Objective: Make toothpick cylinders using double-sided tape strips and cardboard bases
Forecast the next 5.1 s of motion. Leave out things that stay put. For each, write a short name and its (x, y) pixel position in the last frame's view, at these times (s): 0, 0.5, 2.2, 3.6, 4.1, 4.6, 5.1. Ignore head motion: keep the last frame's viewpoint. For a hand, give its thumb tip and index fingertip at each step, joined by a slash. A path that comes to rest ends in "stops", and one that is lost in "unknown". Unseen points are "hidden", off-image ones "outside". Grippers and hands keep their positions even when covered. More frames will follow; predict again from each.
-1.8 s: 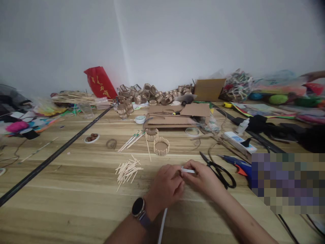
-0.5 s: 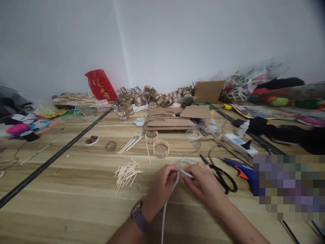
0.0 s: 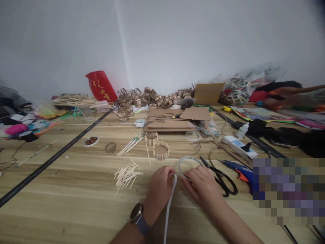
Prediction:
roll of double-sided tape: (190, 167) (190, 168) (188, 187) (188, 187) (188, 187) (193, 182) (208, 155)
cardboard strip with white tape: (168, 209) (166, 208) (165, 217) (157, 216) (156, 223) (154, 216) (157, 218)
black scissors: (219, 176) (219, 176) (226, 186) (198, 193) (211, 172) (217, 174) (217, 174)
left hand: (170, 173)/(175, 175) (165, 169)/(170, 173) (175, 173)/(173, 176) (172, 176)/(168, 174) (168, 176)/(174, 177) (157, 169)/(161, 171) (164, 161)/(172, 159)
right hand: (184, 175)/(186, 182) (183, 178)/(185, 185) (219, 189)/(211, 173) (185, 190)/(195, 194) (195, 171)/(197, 164) (188, 185)/(188, 188) (174, 177)/(173, 176)

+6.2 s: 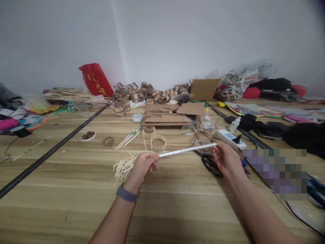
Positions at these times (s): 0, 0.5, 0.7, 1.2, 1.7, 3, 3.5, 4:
cardboard strip with white tape: (183, 150) (169, 165) (179, 183) (188, 164) (180, 179) (169, 184) (196, 167) (204, 165)
left hand: (160, 154)/(156, 162) (140, 142)/(137, 150) (146, 144)/(143, 153) (159, 151)/(157, 161) (173, 162)/(172, 164) (171, 166)/(172, 163) (198, 156)/(195, 154) (203, 150)/(200, 149)
right hand: (214, 142)/(218, 144) (194, 190)/(179, 186) (192, 186)/(173, 183) (207, 156)/(190, 164) (176, 169)/(180, 168) (201, 172)/(198, 156) (204, 162)/(198, 153) unknown

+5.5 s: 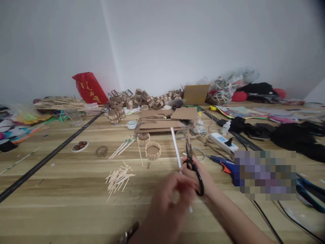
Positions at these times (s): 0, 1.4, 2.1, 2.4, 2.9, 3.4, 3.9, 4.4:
cardboard strip with white tape: (180, 165) (145, 149) (146, 153) stops
black scissors: (193, 167) (175, 188) stops
left hand: (178, 220)/(182, 208) (157, 163)/(145, 142) (159, 165)/(144, 143) (158, 165)/(143, 143) (158, 166)/(142, 144) (158, 166)/(142, 144) (158, 167)/(154, 153) (158, 168)/(152, 152)
right hand: (178, 167)/(183, 161) (171, 181)/(164, 185) (168, 183)/(163, 189) (167, 183)/(165, 190) (166, 182)/(168, 192) (164, 184)/(169, 193) (164, 184)/(169, 192) (168, 185)/(166, 192)

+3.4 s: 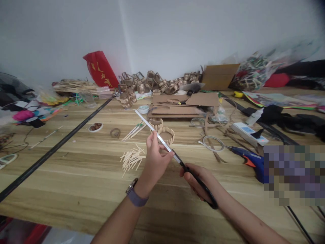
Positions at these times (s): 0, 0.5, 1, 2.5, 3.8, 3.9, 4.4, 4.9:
cardboard strip with white tape: (159, 137) (162, 138) (160, 137) (159, 139) (165, 141) stops
left hand: (172, 152)/(157, 129) (174, 153)/(168, 138) (173, 154)/(167, 138) (173, 153)/(169, 138) (176, 152)/(176, 159) (176, 152)/(176, 159) (175, 152)/(176, 160) (178, 154)/(178, 162)

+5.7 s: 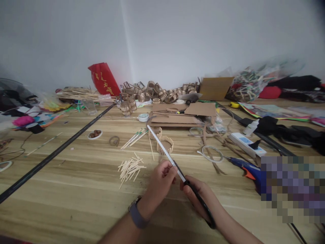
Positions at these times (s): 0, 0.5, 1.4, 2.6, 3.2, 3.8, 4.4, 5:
cardboard strip with white tape: (166, 152) (165, 152) (168, 156) (168, 160) (171, 162) (172, 166) (171, 166) (173, 168)
left hand: (177, 166)/(174, 174) (173, 165)/(172, 174) (175, 167)/(173, 176) (172, 164)/(170, 174) (174, 167)/(171, 176) (170, 163)/(169, 174) (170, 163)/(169, 172) (172, 165)/(170, 174)
right hand: (183, 185)/(185, 194) (183, 185)/(180, 194) (183, 185)/(180, 192) (178, 194)/(178, 193) (180, 192)/(178, 193) (179, 190)/(179, 195) stops

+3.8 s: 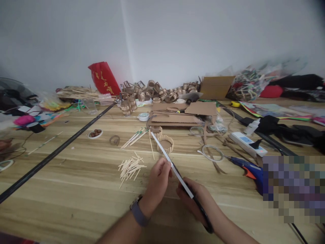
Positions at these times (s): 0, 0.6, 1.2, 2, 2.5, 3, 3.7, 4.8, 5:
cardboard strip with white tape: (172, 165) (171, 165) (173, 167) (175, 168) (173, 172) (176, 173) (178, 176) (180, 180) (182, 183)
left hand: (170, 162)/(169, 173) (171, 163)/(169, 171) (173, 165)/(170, 174) (175, 167)/(173, 175) (168, 163)/(167, 172) (173, 164)/(171, 175) (174, 166)/(172, 176) stops

